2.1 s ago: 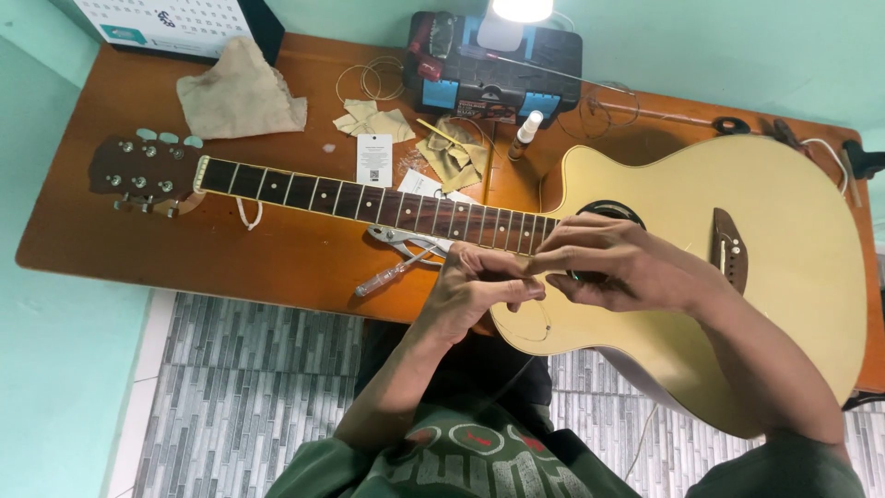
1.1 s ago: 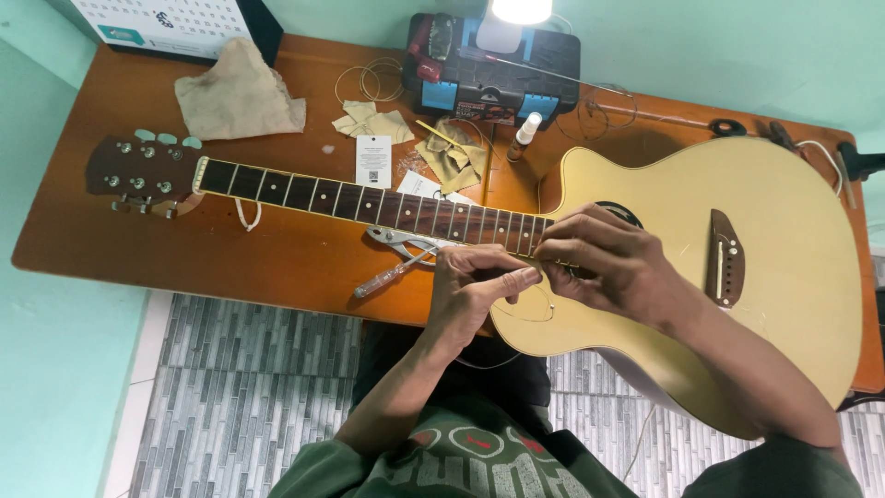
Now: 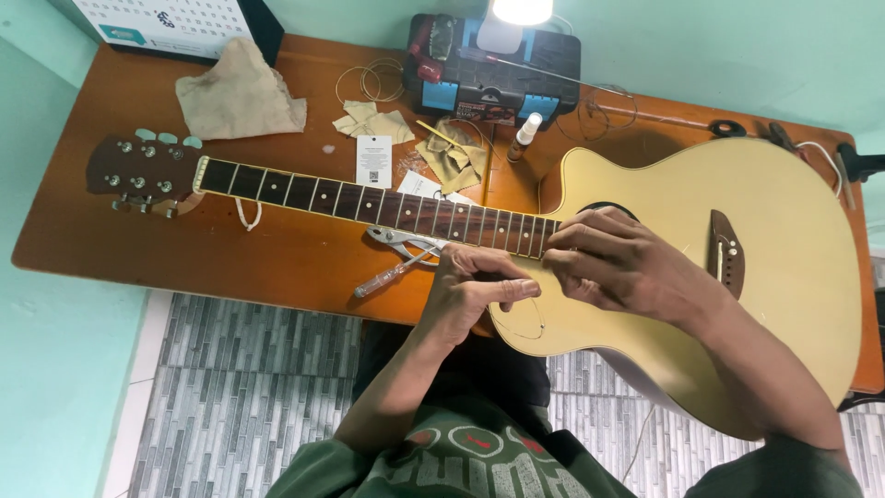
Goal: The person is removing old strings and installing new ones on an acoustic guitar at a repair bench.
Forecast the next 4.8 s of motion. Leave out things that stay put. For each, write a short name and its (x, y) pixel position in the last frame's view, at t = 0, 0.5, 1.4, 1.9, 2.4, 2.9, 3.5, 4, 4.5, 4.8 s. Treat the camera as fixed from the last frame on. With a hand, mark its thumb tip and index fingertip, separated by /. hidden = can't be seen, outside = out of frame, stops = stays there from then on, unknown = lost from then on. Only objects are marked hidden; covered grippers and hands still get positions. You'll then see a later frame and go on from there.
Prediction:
thin coiled guitar string: (506, 297) (498, 284) (495, 262) (488, 300) (489, 306) (488, 305) (489, 308) (495, 306) (526, 277) (526, 266)
left hand: (538, 288)/(534, 292) (537, 273)/(535, 268) (538, 256)/(545, 250) (529, 268)/(536, 267) (537, 279)/(543, 272) (535, 282)/(541, 274) (532, 281)/(537, 276) (532, 282)/(539, 277) (521, 280)/(538, 280) (516, 264)/(536, 248)
right hand: (558, 259)/(549, 269) (546, 258)/(537, 261) (535, 251)/(538, 240) (543, 256)/(537, 263) (552, 258)/(551, 268) (544, 256)/(544, 273) (552, 271)/(546, 280) (577, 266)/(563, 273) (573, 242)/(559, 234) (583, 226)/(568, 225)

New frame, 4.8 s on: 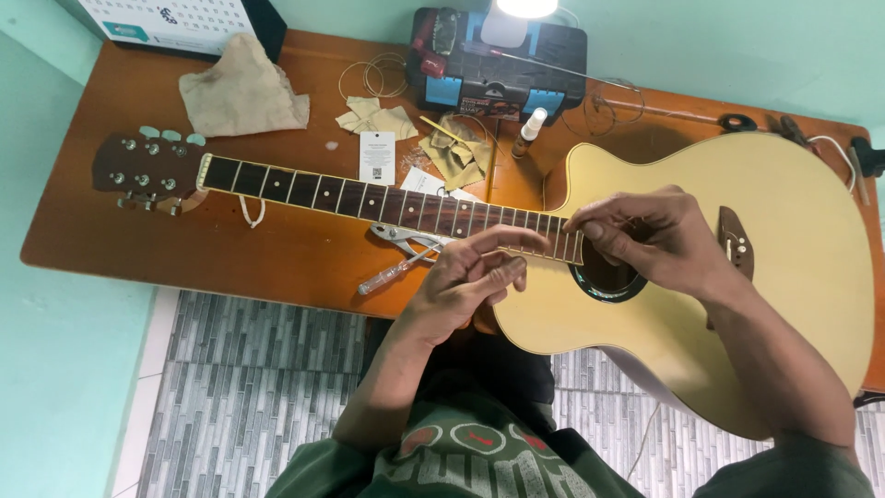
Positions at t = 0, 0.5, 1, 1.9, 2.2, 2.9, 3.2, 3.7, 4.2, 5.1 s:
thin coiled guitar string: (531, 266) (541, 257) (546, 280) (549, 273) (546, 262) (518, 261) (497, 271) (527, 256) (546, 229) (544, 254)
left hand: (521, 263)/(541, 248) (541, 251)/(500, 183) (531, 285)/(557, 237) (529, 289)/(562, 241) (522, 266)/(539, 246) (471, 224)/(480, 204) (420, 287)/(421, 320) (470, 266)/(473, 250) (532, 265)/(512, 214) (525, 246)/(532, 232)
right hand: (589, 225)/(574, 224) (600, 253)/(570, 268) (641, 230)/(609, 252) (618, 241)/(592, 254) (586, 216)/(570, 220) (564, 290)/(568, 296) (554, 263)/(508, 234) (566, 245)/(547, 259) (590, 213)/(567, 220) (579, 233)/(548, 205)

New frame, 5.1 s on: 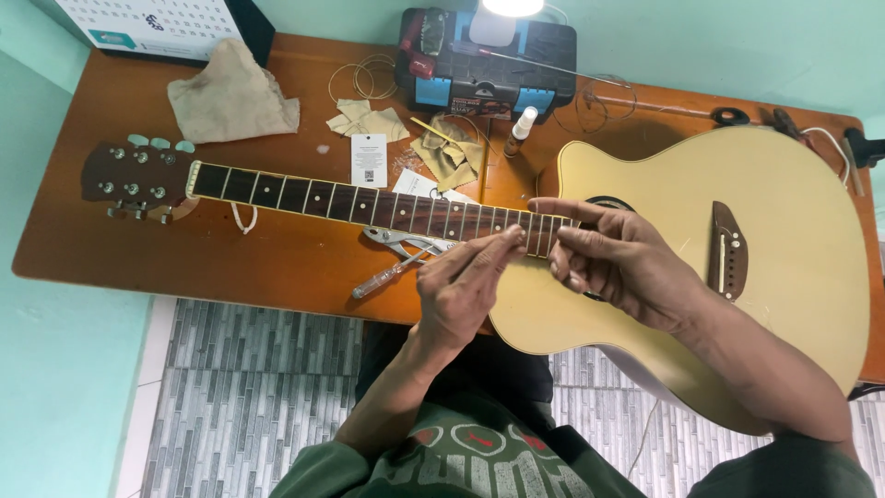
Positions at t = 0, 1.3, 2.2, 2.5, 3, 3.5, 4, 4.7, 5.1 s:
thin coiled guitar string: (534, 255) (501, 280) (508, 265) (504, 266) (471, 253) (499, 258) (522, 270) (517, 272) (534, 265)
left hand: (515, 248)/(520, 233) (498, 255)/(506, 258) (506, 239)/(512, 240) (502, 236)/(506, 236) (454, 227)/(461, 225) (500, 232)/(501, 225) (522, 248)/(527, 256) (512, 241)/(519, 248) (521, 245)/(529, 248)
right hand: (568, 234)/(537, 206) (580, 300)/(565, 295) (531, 254)/(518, 261) (526, 267)/(517, 262) (631, 235)/(653, 198) (543, 232)/(518, 216) (542, 242)/(520, 240) (518, 283)/(530, 270) (582, 184)/(560, 240)

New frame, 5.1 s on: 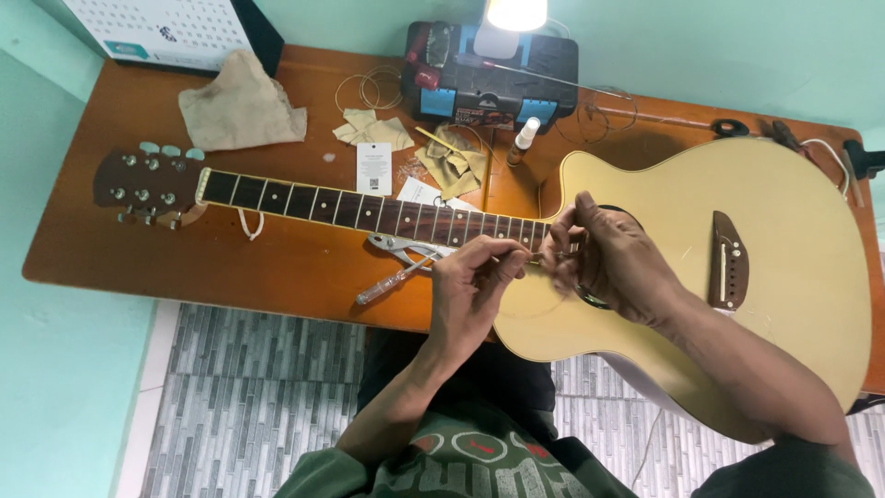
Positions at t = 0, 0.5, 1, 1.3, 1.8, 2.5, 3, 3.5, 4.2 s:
left hand: (523, 252)/(531, 254) (545, 262)/(548, 264) (543, 257)/(550, 272) (518, 257)/(521, 283) (517, 260)/(527, 292) (541, 269)/(543, 247) (514, 253)/(524, 245) (503, 245)/(509, 243) (529, 262)/(534, 255)
right hand: (583, 192)/(561, 247) (602, 175)/(550, 188) (575, 214)/(546, 186) (541, 255)/(509, 242) (545, 268)/(519, 255) (557, 247)/(517, 232) (599, 205)/(554, 194) (541, 246)/(567, 220) (578, 200)/(553, 250)

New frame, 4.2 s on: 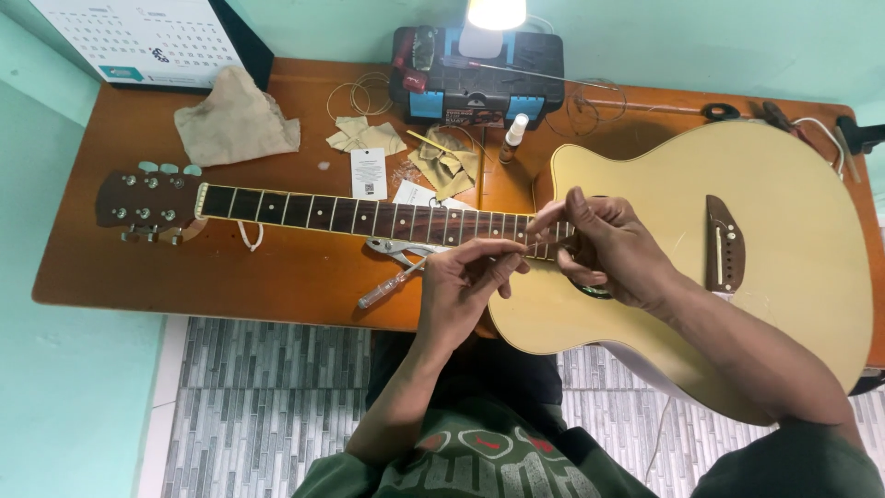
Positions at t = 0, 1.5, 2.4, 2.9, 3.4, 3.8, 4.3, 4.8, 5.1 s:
thin coiled guitar string: (534, 257) (542, 263) (546, 292) (535, 261) (542, 264) (515, 264) (534, 283) (530, 270) (534, 282)
left hand: (523, 257)/(528, 250) (525, 260)/(540, 265) (528, 311)/(544, 302) (498, 246)/(498, 212) (541, 263)/(537, 261) (497, 245)/(497, 245) (512, 253)/(509, 250) (517, 255)/(515, 254) (507, 258)/(515, 262)
right hand: (568, 194)/(546, 244) (577, 199)/(530, 234) (563, 205)/(518, 262) (590, 186)/(528, 221) (566, 221)/(526, 212) (535, 239)/(534, 210) (548, 262)/(511, 250) (561, 244)/(520, 235) (561, 242)/(529, 237)

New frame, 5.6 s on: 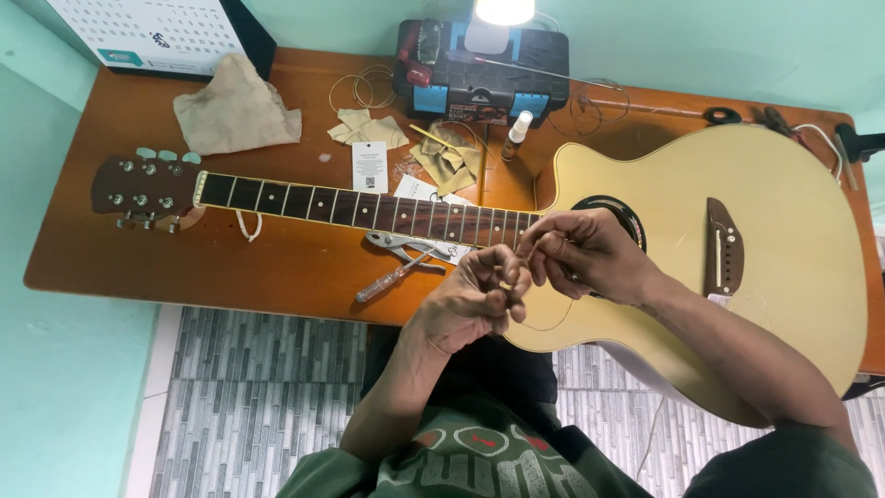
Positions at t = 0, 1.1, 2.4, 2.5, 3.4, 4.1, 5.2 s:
thin coiled guitar string: (534, 290) (534, 289) (551, 258) (554, 258) (537, 276) (540, 280) (527, 276)
left hand: (506, 297)/(516, 279) (528, 269)/(526, 260) (526, 270)/(532, 268) (530, 281)/(531, 280) (530, 258)/(534, 234) (525, 294)/(524, 302) (503, 255)/(520, 254)
right hand: (541, 234)/(525, 253) (540, 238)/(518, 222) (589, 186)/(571, 191) (596, 180)/(577, 184) (538, 234)/(525, 211) (555, 233)/(530, 202) (554, 237)/(525, 225)

